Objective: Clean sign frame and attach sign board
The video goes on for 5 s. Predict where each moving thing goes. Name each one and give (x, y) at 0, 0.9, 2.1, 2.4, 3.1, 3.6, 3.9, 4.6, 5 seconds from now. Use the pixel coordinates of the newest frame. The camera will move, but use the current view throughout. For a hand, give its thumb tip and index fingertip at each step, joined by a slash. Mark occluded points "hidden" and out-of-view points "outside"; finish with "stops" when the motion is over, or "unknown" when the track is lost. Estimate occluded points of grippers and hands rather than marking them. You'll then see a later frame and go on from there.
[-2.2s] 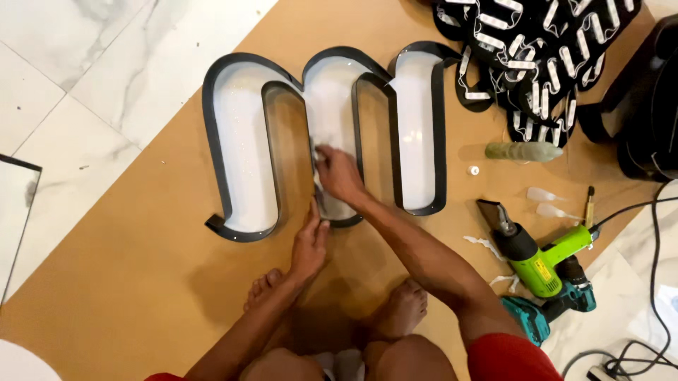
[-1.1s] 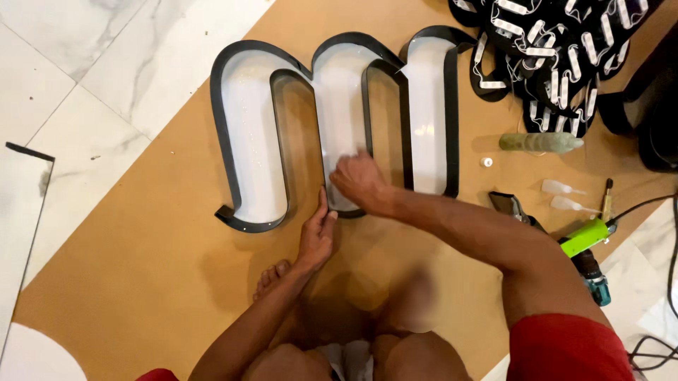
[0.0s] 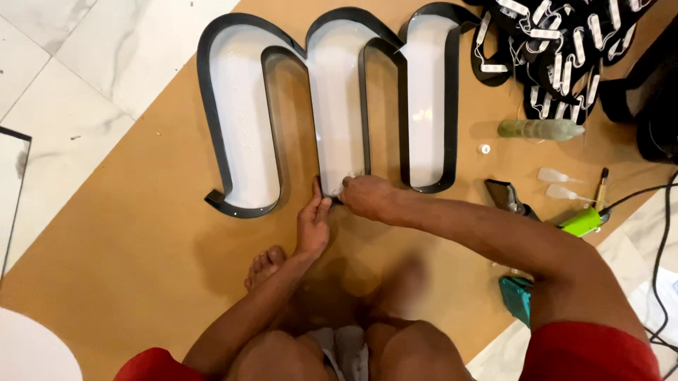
small white wiping cloth: (343, 187) (320, 141) (304, 35) (294, 50) (293, 46) (289, 41) (309, 24) (301, 40) (328, 22)
left hand: (325, 201)/(315, 179) (327, 198)/(318, 178) (304, 110)/(272, 40) (304, 109)/(275, 37) (301, 109)/(274, 37) (302, 109)/(274, 37) (300, 106)/(273, 34) (302, 108)/(276, 37) (305, 105)/(277, 39)
right hand: (349, 199)/(352, 201) (317, 140)/(310, 126) (304, 23)/(316, 21) (295, 40)/(297, 29) (298, 35)/(306, 23) (289, 40)/(293, 33) (312, 34)/(310, 22) (305, 61)/(299, 58) (321, 36)/(320, 39)

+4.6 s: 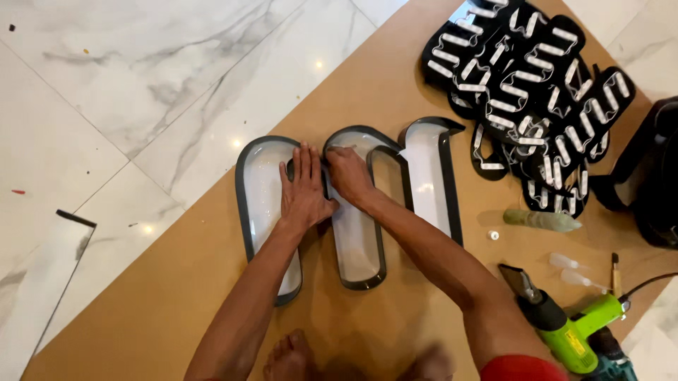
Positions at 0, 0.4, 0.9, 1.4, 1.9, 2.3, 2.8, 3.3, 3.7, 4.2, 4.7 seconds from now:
small white wiping cloth: (333, 151) (356, 139) (335, 172) (334, 162) (334, 165) (338, 212) (339, 233) (339, 253) (339, 268) (338, 270) (274, 144)
left hand: (332, 206)/(315, 152) (335, 204)/(316, 153) (330, 197)/(319, 154) (330, 195)/(318, 153) (330, 197)/(319, 154) (329, 190)/(318, 152) (332, 190)/(319, 156) (332, 192)/(322, 157) (331, 189)/(321, 155) (329, 187)/(322, 156) (295, 286)/(227, 264)
right hand: (335, 167)/(330, 164) (350, 149)/(348, 150) (336, 181)/(332, 179) (340, 178)/(331, 177) (338, 179)/(333, 170) (344, 219)/(342, 207) (356, 169)/(353, 166) (359, 260)/(357, 253) (337, 275)/(338, 266) (337, 273)/(338, 252) (279, 162)/(270, 156)

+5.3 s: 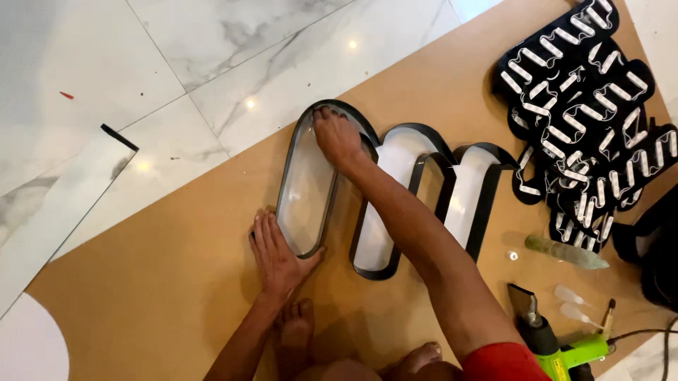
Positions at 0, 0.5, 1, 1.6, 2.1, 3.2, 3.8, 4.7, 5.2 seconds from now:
small white wiping cloth: (322, 111) (294, 184) (300, 221) hidden hidden (271, 244) (264, 245) (268, 240) (292, 208)
left hand: (324, 246)/(274, 215) (322, 246)/(274, 214) (324, 244)/(273, 211) (325, 245)/(273, 213) (324, 246)/(273, 212) (303, 263)/(250, 224) (294, 265)/(249, 227) (305, 261)/(250, 224) (307, 265)/(248, 222)
right hand: (320, 130)/(317, 117) (301, 185)/(297, 188) (308, 225)/(309, 229) (301, 217)/(302, 214) (318, 186)/(317, 185) (272, 248)/(272, 235) (272, 251)/(273, 238) (281, 247)/(279, 247) (287, 210)/(285, 204)

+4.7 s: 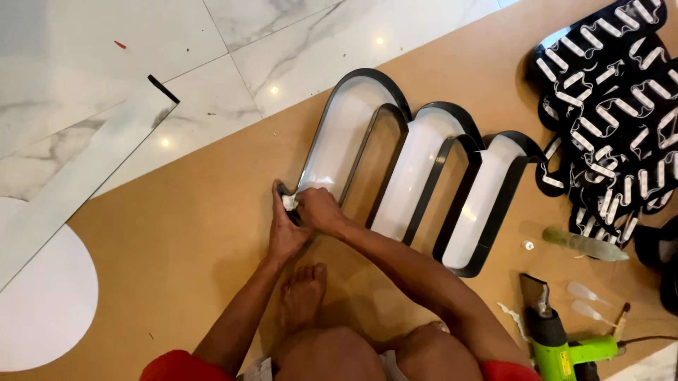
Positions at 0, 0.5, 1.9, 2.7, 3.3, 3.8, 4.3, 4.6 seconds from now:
small white wiping cloth: (290, 201) (317, 171) (309, 132) (314, 150) hidden hidden hidden (350, 74)
left hand: (325, 222)/(276, 181) (327, 224)/(275, 178) (329, 220)/(278, 175) (339, 185)/(293, 133) (343, 194)/(309, 134) stops
right hand: (302, 209)/(300, 210) (312, 172)/(310, 167) (314, 134)/(315, 123) (318, 149)/(316, 137) (355, 75)/(359, 74) (356, 74)/(355, 75) (346, 86)/(344, 85) (353, 91)/(350, 87)

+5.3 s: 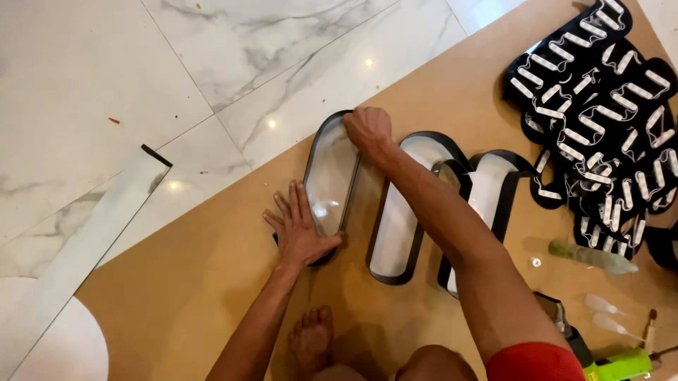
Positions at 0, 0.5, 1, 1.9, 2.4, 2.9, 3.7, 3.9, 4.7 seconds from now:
small white wiping cloth: (351, 125) (363, 129) (368, 135) (358, 132) (353, 130) (353, 175) (442, 153) (507, 170) (481, 224)
left hand: (344, 235)/(301, 183) (343, 237)/(303, 184) (346, 238)/(307, 182) (344, 242)/(307, 184) (344, 240)/(307, 183) (346, 240)/(308, 183) (421, 285)/(422, 237) (420, 282)/(426, 239) (418, 283)/(417, 237)
right hand: (359, 123)/(360, 132) (376, 122)/(375, 128) (383, 128)/(384, 134) (360, 134)/(360, 141) (347, 151)/(345, 152) (355, 184)/(359, 184) (453, 163)/(454, 158) (504, 182)/(510, 176) (485, 227)/(483, 227)

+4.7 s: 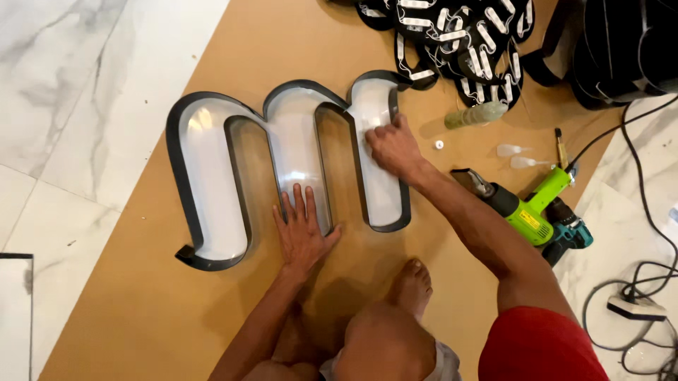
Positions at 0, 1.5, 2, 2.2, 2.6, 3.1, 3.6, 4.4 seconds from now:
small white wiping cloth: (370, 140) (381, 204) (373, 179) (370, 169) (363, 148) (367, 195) (423, 169) (449, 161)
black letter-shaped sign board with white LED modules: (417, 3) hidden hidden hidden hidden hidden hidden outside
left hand: (338, 227)/(310, 188) (335, 218)/(307, 186) (335, 218)/(307, 186) (335, 217)/(307, 185) (334, 218)/(308, 185) (335, 219)/(305, 186) (338, 221)/(304, 186) (307, 256)/(276, 227)
right hand: (374, 141)/(374, 141) (388, 210)/(385, 211) (385, 211)/(392, 210) (390, 207)/(391, 208) (367, 150)/(361, 144) (371, 201)/(369, 198) (429, 182)/(420, 183) (420, 45)/(437, 13)

